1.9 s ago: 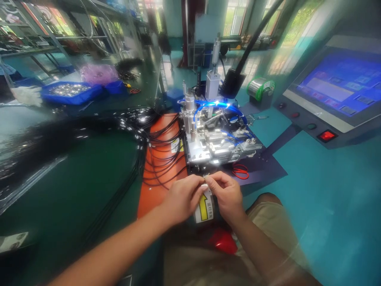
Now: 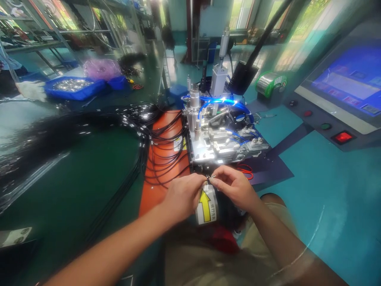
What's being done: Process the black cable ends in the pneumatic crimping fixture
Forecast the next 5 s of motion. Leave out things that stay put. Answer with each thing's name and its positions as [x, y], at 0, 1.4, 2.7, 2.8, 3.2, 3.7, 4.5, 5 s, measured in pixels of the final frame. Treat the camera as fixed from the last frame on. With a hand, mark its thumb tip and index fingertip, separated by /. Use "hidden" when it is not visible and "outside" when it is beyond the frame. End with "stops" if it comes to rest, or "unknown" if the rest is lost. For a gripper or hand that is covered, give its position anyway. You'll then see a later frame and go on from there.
left hand: [202, 187]/[206, 187] [202, 188]/[207, 189] [193, 182]/[205, 177] stops
right hand: [212, 180]/[214, 180] [215, 175]/[215, 180] [211, 171]/[214, 181] stops

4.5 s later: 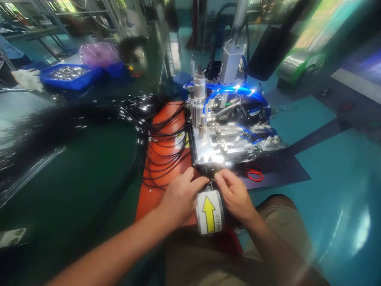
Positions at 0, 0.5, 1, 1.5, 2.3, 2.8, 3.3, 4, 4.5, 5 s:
right hand: [216, 176]/[217, 186] [219, 176]/[216, 185] [217, 185]/[212, 187] [215, 183]/[213, 187] [218, 181]/[217, 186] [218, 181]/[217, 185] [217, 175]/[215, 184] [214, 179]/[213, 181] [214, 176]/[213, 181] [216, 176]/[216, 179]

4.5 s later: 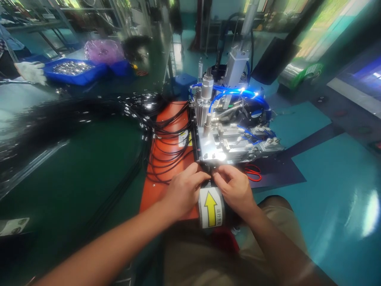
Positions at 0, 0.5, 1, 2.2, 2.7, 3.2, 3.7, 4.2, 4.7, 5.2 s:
black cable with stripped end: [212, 176] [212, 177] [213, 177] [211, 176] [203, 176] [169, 175] [169, 175] [169, 175] [169, 175] hidden
black cable with stripped end: hidden hidden hidden hidden hidden hidden hidden [141, 164] [119, 164] [212, 194]
left hand: [201, 181]/[210, 180] [202, 182]/[210, 180] [201, 182]/[210, 180] [198, 183]/[202, 185] [198, 182]/[197, 187] [191, 191]/[191, 196] [130, 178]/[123, 178] [136, 175]/[131, 178] [123, 168]/[112, 171] [199, 198]/[207, 187]
right hand: [216, 173]/[215, 178] [218, 173]/[217, 177] [217, 172]/[217, 177] [217, 174]/[219, 182] [224, 177]/[228, 185] [203, 220]/[208, 230] [201, 223]/[201, 231] [201, 223]/[202, 233] [202, 224]/[203, 234] [211, 237]/[212, 207]

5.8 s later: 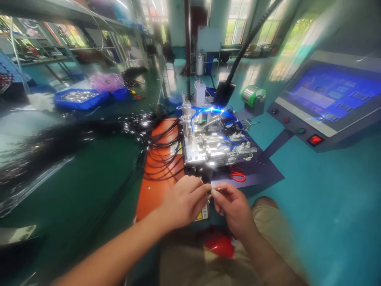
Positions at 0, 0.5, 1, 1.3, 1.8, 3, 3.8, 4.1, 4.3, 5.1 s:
black cable with stripped end: [211, 190] [206, 182] [207, 181] [207, 181] [207, 181] [207, 184] [207, 181] [207, 180] [207, 180] [204, 182]
left hand: [206, 197]/[210, 191] [202, 188]/[201, 191] [202, 188]/[201, 192] [202, 188]/[201, 192] [202, 188]/[200, 192] [202, 191]/[202, 194] [201, 188]/[200, 193] [201, 187]/[200, 192] [201, 187]/[200, 192] [202, 187]/[202, 186]
right hand: [213, 192]/[214, 193] [218, 188]/[218, 180] [216, 185]/[214, 176] [215, 186]/[212, 178] [215, 187]/[212, 178] [215, 179]/[211, 183] [218, 182]/[212, 178] [217, 183]/[212, 179] [215, 183]/[212, 180] [211, 182]/[209, 185]

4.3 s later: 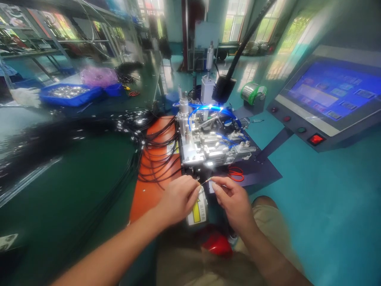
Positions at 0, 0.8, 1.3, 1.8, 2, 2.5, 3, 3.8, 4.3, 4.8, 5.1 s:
black cable with stripped end: [205, 182] [203, 183] [199, 180] [203, 178] [202, 177] [200, 180] [198, 178] [199, 180] [200, 180] [198, 178] [197, 177]
left hand: [199, 189]/[198, 194] [200, 189]/[200, 188] [197, 182]/[198, 189] [196, 182]/[200, 184] [197, 182]/[200, 184] [196, 184]/[200, 186] [196, 181]/[200, 183] [194, 188]/[199, 185] [195, 184]/[198, 185] stops
right hand: [214, 185]/[211, 181] [209, 184]/[207, 186] [203, 183]/[201, 186] [210, 183]/[210, 179] [206, 184]/[206, 179] [202, 180]/[203, 184] [200, 177]/[201, 180] [203, 184]/[204, 181] [206, 180]/[205, 181] [200, 179]/[203, 182] [199, 175]/[201, 180]

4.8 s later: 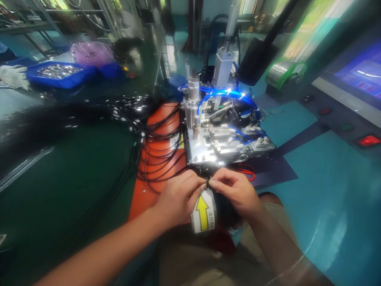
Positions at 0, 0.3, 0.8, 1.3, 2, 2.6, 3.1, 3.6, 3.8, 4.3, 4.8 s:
left hand: [203, 188]/[206, 187] [203, 187]/[206, 187] [203, 188]/[206, 188] [202, 188]/[205, 189] [196, 184]/[204, 183] stops
right hand: [210, 184]/[213, 186] [209, 178]/[210, 183] [214, 183]/[213, 179] [215, 177]/[216, 184] [211, 175]/[212, 185] [210, 175]/[211, 185] [211, 176]/[210, 184] [210, 175]/[211, 184] [210, 176]/[210, 184] [208, 183]/[207, 188] [210, 179]/[210, 186]

